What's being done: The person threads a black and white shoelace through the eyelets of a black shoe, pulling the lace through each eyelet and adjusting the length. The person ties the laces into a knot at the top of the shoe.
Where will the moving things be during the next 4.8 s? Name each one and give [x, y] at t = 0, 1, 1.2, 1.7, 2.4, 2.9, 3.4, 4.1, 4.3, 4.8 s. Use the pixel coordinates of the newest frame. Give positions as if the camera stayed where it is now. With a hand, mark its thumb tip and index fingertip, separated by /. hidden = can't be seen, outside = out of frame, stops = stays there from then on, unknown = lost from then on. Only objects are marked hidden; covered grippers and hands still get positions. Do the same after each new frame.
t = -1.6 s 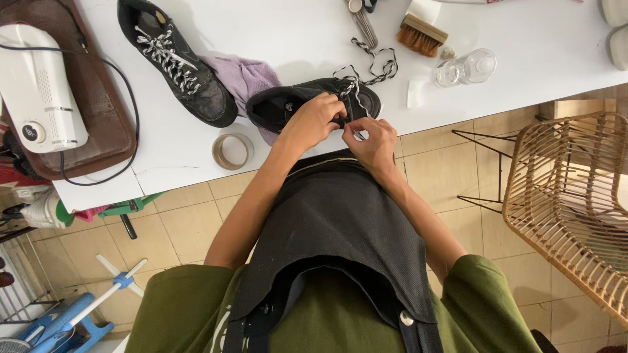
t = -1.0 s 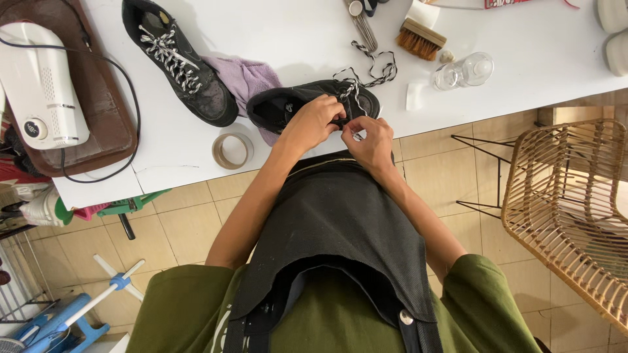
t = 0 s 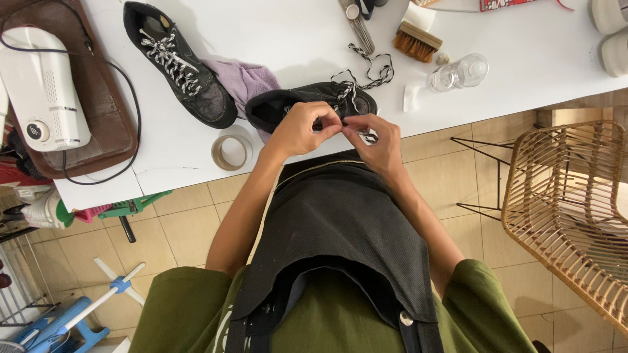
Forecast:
left hand: [343, 130]/[340, 128] [335, 126]/[332, 122] [336, 125]/[333, 121] [335, 128]/[333, 121] [338, 118]/[335, 124] [336, 118]/[335, 122] [347, 125]/[350, 122] [359, 132]/[359, 107] [361, 120]/[361, 109] [358, 114]/[363, 109]
right hand: [342, 128]/[344, 120] [346, 125]/[348, 128] [345, 125]/[345, 127] [346, 125]/[346, 128] [341, 127]/[343, 126] [339, 126]/[343, 128] [337, 130]/[343, 128] [359, 122]/[361, 115] [359, 119]/[362, 110] [368, 116]/[362, 117]

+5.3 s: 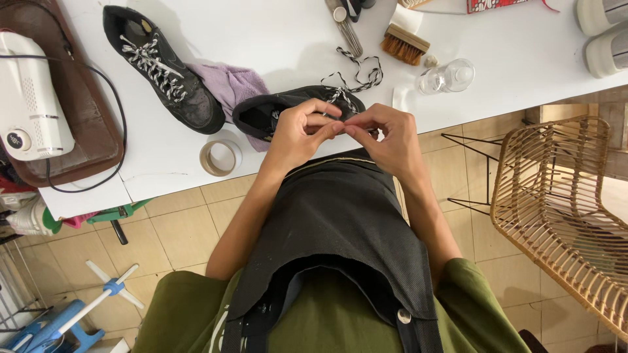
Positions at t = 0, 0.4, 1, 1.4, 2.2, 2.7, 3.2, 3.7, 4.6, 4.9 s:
left hand: [344, 126]/[340, 114] [345, 121]/[342, 118] [341, 114]/[341, 121] [332, 124]/[336, 130] [332, 134]/[333, 142] [333, 137]/[336, 139] [340, 144]/[340, 143] [351, 139]/[355, 131] [342, 126]/[343, 137] [343, 126]/[344, 134]
right hand: [344, 126]/[345, 122] [341, 128]/[340, 120] [343, 122]/[338, 116] [345, 117]/[345, 124] [343, 135]/[336, 142] [343, 138]/[340, 145] [344, 138]/[342, 142] [351, 133]/[353, 137] [343, 131]/[345, 132] [345, 131]/[350, 130]

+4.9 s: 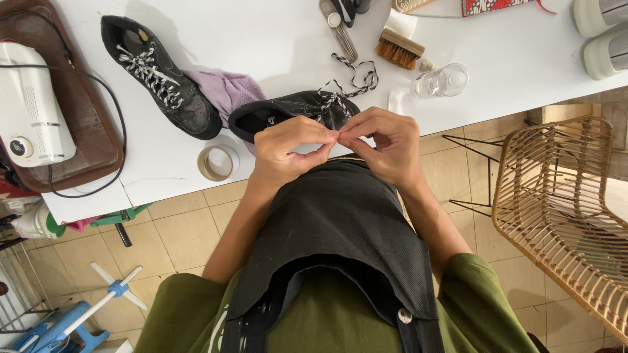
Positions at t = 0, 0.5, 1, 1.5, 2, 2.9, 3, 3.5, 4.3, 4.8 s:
black shoe: [293, 111] [293, 111] [293, 111] [295, 118] [295, 122] [295, 122] [296, 122] [295, 121] [287, 117] [281, 117]
left hand: [334, 133]/[334, 142] [334, 128]/[325, 143] [328, 137]/[330, 121] [318, 133]/[323, 124] [320, 136]/[323, 127] [318, 133]/[325, 132] [320, 129]/[323, 131] [324, 131]/[315, 132] [316, 144]/[315, 142] [313, 134]/[318, 138]
right hand: [336, 138]/[341, 137] [334, 137]/[337, 126] [344, 136]/[345, 136] [331, 137]/[330, 147] [331, 138]/[328, 144] [322, 140]/[334, 141] [322, 140]/[331, 135] [319, 148]/[326, 136] [325, 134]/[327, 138] [324, 122]/[324, 123]

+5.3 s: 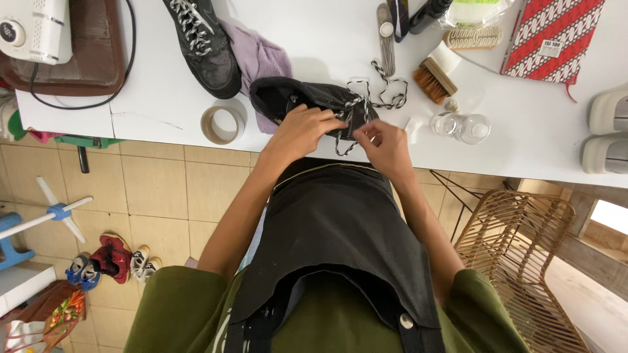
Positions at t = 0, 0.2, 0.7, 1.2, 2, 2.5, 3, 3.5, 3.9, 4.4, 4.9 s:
black and white shoelace: [363, 104] [365, 105] [363, 104] [353, 115] [308, 125] [289, 138] [299, 119] [305, 117] [309, 115] [310, 111] [230, 118]
left hand: [328, 126]/[338, 131] [326, 137]/[336, 137] [337, 134]/[335, 133] [332, 142]/[331, 138] [273, 116]/[274, 115] [252, 153]/[240, 144] [302, 136]/[293, 124] [315, 126]/[310, 121] [318, 120]/[313, 115] [262, 103]/[268, 103] [56, 129]/[74, 118]
right hand: [356, 135]/[359, 133] [346, 127]/[349, 143] [347, 124]/[343, 131] [365, 96]/[360, 106] [327, 134]/[312, 115] [331, 127]/[332, 124] [307, 115]/[305, 118] [312, 119]/[310, 115] [314, 122]/[312, 118] [332, 141]/[334, 102] [327, 145]/[329, 107]

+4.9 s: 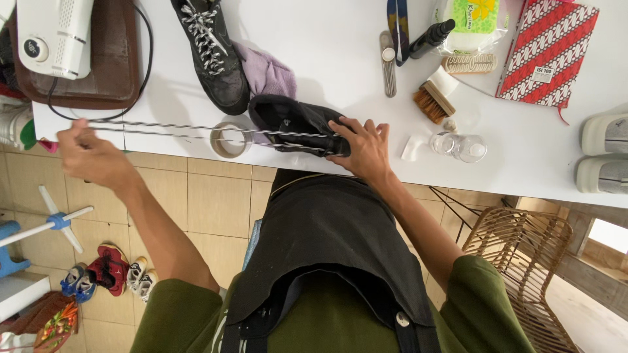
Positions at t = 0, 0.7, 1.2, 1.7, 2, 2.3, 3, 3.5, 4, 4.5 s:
black shoe: [307, 126] [305, 125] [303, 125] stops
black and white shoelace: [235, 130] [325, 140] [324, 146] [323, 145] [320, 143] [305, 139] [318, 140] [300, 137] [312, 135] [314, 144]
left hand: [70, 137]/[87, 127] [306, 131]/[305, 138] [313, 149]/[303, 145] [314, 131]/[310, 141] [303, 136]/[299, 140] [276, 132]/[267, 135] [315, 136]/[312, 137] [277, 128]/[273, 133] [306, 129]/[298, 130] [320, 134]/[316, 137]
right hand: [328, 158]/[331, 122] [334, 149]/[339, 139] [339, 140]/[340, 136] [336, 145]/[342, 135] [342, 134]/[339, 145] [334, 135]/[341, 145] [319, 145]/[332, 142] [307, 158]/[332, 149] [328, 139]/[327, 131] [320, 163]/[336, 111]

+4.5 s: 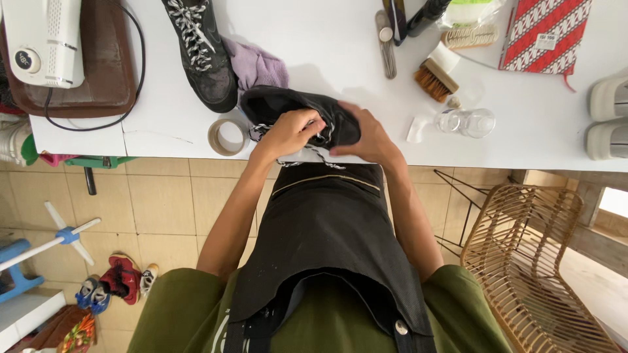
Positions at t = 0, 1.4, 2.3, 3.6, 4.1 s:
black shoe: [302, 115] [326, 149] [336, 164] stops
black and white shoelace: [319, 135] [318, 194] outside outside [352, 137]
left hand: [324, 125]/[320, 128] [285, 210]/[289, 210] unknown
right hand: [327, 154]/[338, 100] [321, 201]/[327, 193] unknown

